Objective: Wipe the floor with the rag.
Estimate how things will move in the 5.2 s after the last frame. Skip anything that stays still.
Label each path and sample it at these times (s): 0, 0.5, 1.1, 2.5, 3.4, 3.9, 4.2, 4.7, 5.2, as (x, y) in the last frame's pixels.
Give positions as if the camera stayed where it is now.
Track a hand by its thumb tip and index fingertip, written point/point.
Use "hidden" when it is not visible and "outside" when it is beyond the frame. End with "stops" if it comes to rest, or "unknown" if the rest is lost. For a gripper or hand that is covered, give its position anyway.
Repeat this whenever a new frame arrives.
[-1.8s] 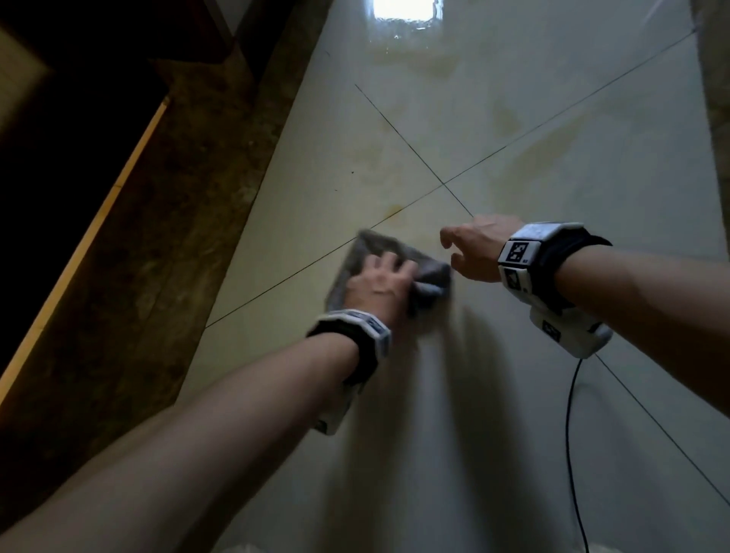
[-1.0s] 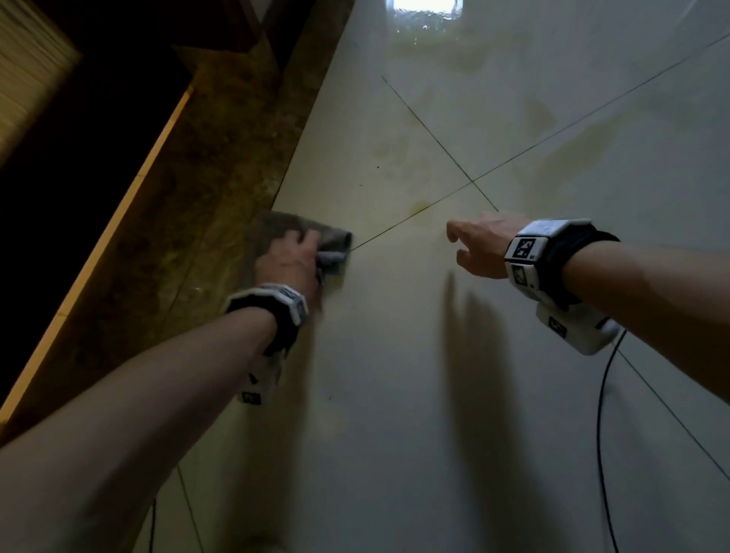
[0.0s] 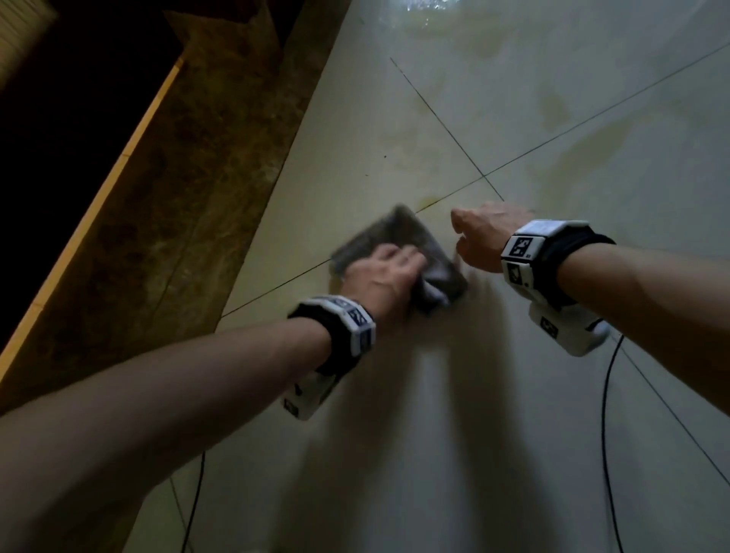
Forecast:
gray rag: (401, 258) (327, 225) (449, 260) (447, 235) (496, 234) (456, 199) (534, 230) (518, 193) (628, 297)
left hand: (413, 281)/(419, 263) (346, 244)/(344, 227) (449, 284)/(460, 268) (463, 252)/(461, 240) (513, 248)/(510, 238) (466, 215)/(465, 202) (554, 259)/(540, 246) (520, 215)/(516, 198) (636, 330)/(626, 318)
right hand: (460, 233)/(462, 225) (513, 229)/(515, 228) (582, 248)/(587, 246) (577, 273)/(582, 272) (588, 269)/(587, 270) (635, 277)/(638, 281) (676, 279)/(674, 277) (702, 309)/(712, 309) (712, 311)/(718, 300)

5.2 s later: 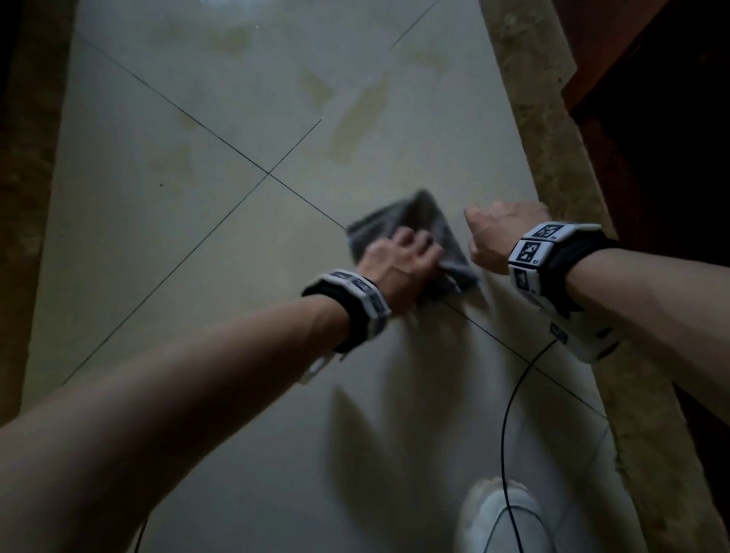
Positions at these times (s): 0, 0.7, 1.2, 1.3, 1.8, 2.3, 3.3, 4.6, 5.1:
gray rag: (413, 245) (369, 193) (358, 176) (315, 166) (457, 274) (140, 227) (91, 270) (119, 230) (127, 226)
left hand: (425, 272)/(421, 263) (391, 212)/(386, 194) (371, 197)/(372, 178) (327, 181)/(327, 161) (454, 299)/(461, 287) (170, 245)/(153, 230) (112, 289)/(115, 265) (149, 244)/(135, 228) (140, 235)/(139, 225)
right hand: (473, 234)/(479, 222) (482, 242)/(487, 238) (490, 238)/(493, 234) (495, 243)/(496, 240) (510, 213)/(512, 214) (382, 247)/(386, 247) (136, 234)/(133, 221) (137, 168)/(122, 157) (149, 130)/(138, 115)

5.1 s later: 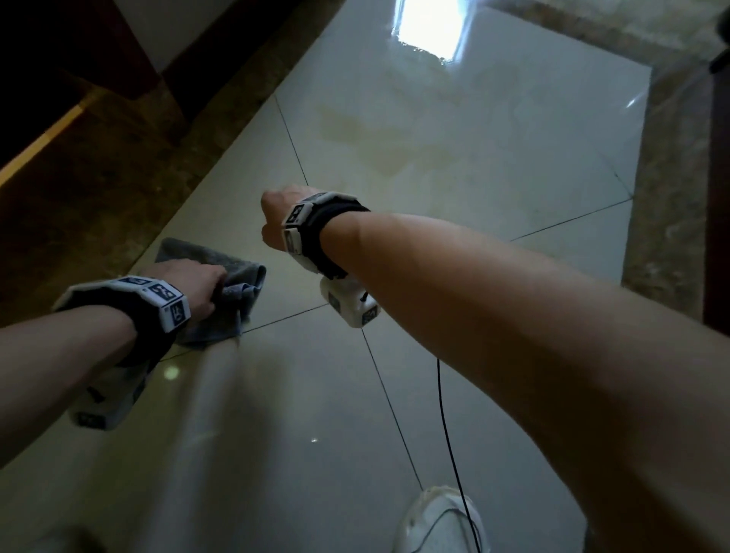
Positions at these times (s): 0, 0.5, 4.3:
gray rag: (210, 287) (203, 286) (296, 221)
left hand: (214, 301)/(220, 289) (218, 299)/(220, 282) (325, 245)/(319, 232)
right hand: (275, 232)/(273, 218) (296, 227)/(297, 217) (392, 255)/(393, 251)

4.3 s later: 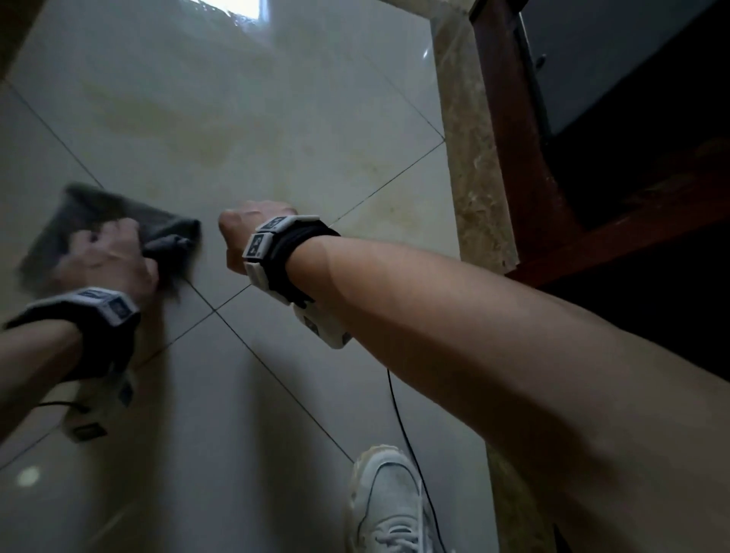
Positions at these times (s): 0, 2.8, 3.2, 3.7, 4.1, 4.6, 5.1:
gray rag: (108, 245) hidden (377, 254) (261, 185) (272, 267) outside (85, 250)
left hand: (162, 262)/(148, 249) (388, 282)/(378, 257) (395, 282)/(394, 266) (251, 220)/(260, 200) (271, 288)/(283, 276) outside (149, 261)/(147, 246)
right hand: (243, 252)/(243, 247) (385, 217)/(389, 205) (399, 207)/(401, 199) (364, 209)/(366, 196) (268, 206)/(270, 198) (190, 240)/(203, 240) (79, 216)/(97, 212)

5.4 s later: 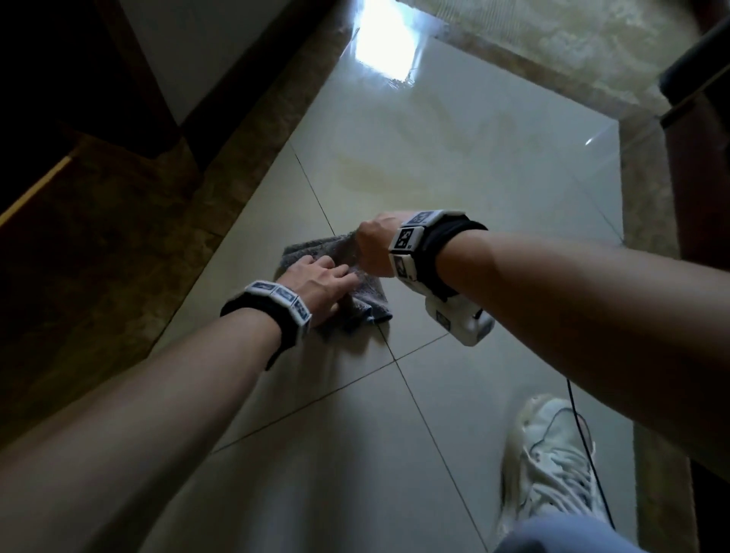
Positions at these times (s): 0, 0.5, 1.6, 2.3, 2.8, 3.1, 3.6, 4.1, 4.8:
gray rag: (336, 282) (335, 255) (333, 198) (372, 232) (310, 169) (342, 197) (307, 167) (387, 225) (403, 209)
left hand: (339, 302)/(354, 281) (335, 266)/(342, 251) (336, 212)/(338, 198) (377, 257)/(387, 244) (315, 180)/(319, 160) (353, 221)/(359, 202) (312, 187)/(317, 165) (385, 251)/(403, 237) (407, 231)/(414, 225)
right hand: (367, 247)/(374, 249) (351, 199)/(350, 182) (428, 189)/(430, 191) (444, 185)/(444, 189) (431, 172)/(429, 175) (435, 200)/(434, 204) (425, 186)/(425, 191) (428, 188)/(429, 192) (456, 188)/(454, 192)

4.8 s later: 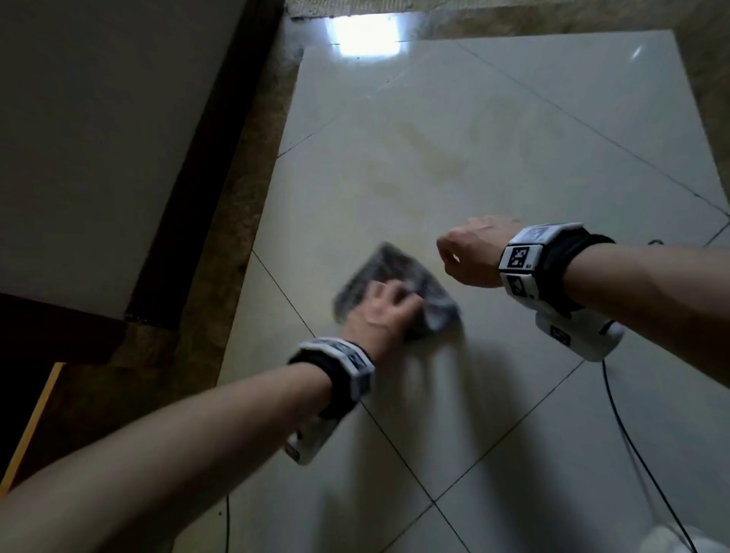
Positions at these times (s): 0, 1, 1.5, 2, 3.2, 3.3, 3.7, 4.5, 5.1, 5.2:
gray rag: (395, 296) (488, 341) (308, 267) (509, 348) (419, 243) (470, 264) (623, 399) (685, 404) (602, 258) (669, 319)
left hand: (406, 326)/(415, 309) (482, 367)/(488, 360) (319, 291)/(327, 264) (499, 375)/(501, 369) (431, 252)/(431, 232) (490, 270)/(490, 254) (626, 430)/(630, 415) (674, 443)/(697, 426) (625, 279)/(622, 261) (685, 362)/(689, 342)
right hand: (450, 256)/(451, 255) (519, 249)/(526, 250) (525, 245)/(531, 244) (556, 255)/(560, 256) (636, 266)/(631, 269) (639, 265)/(634, 268) (651, 274)/(644, 278) (709, 294)/(700, 300) outside outside

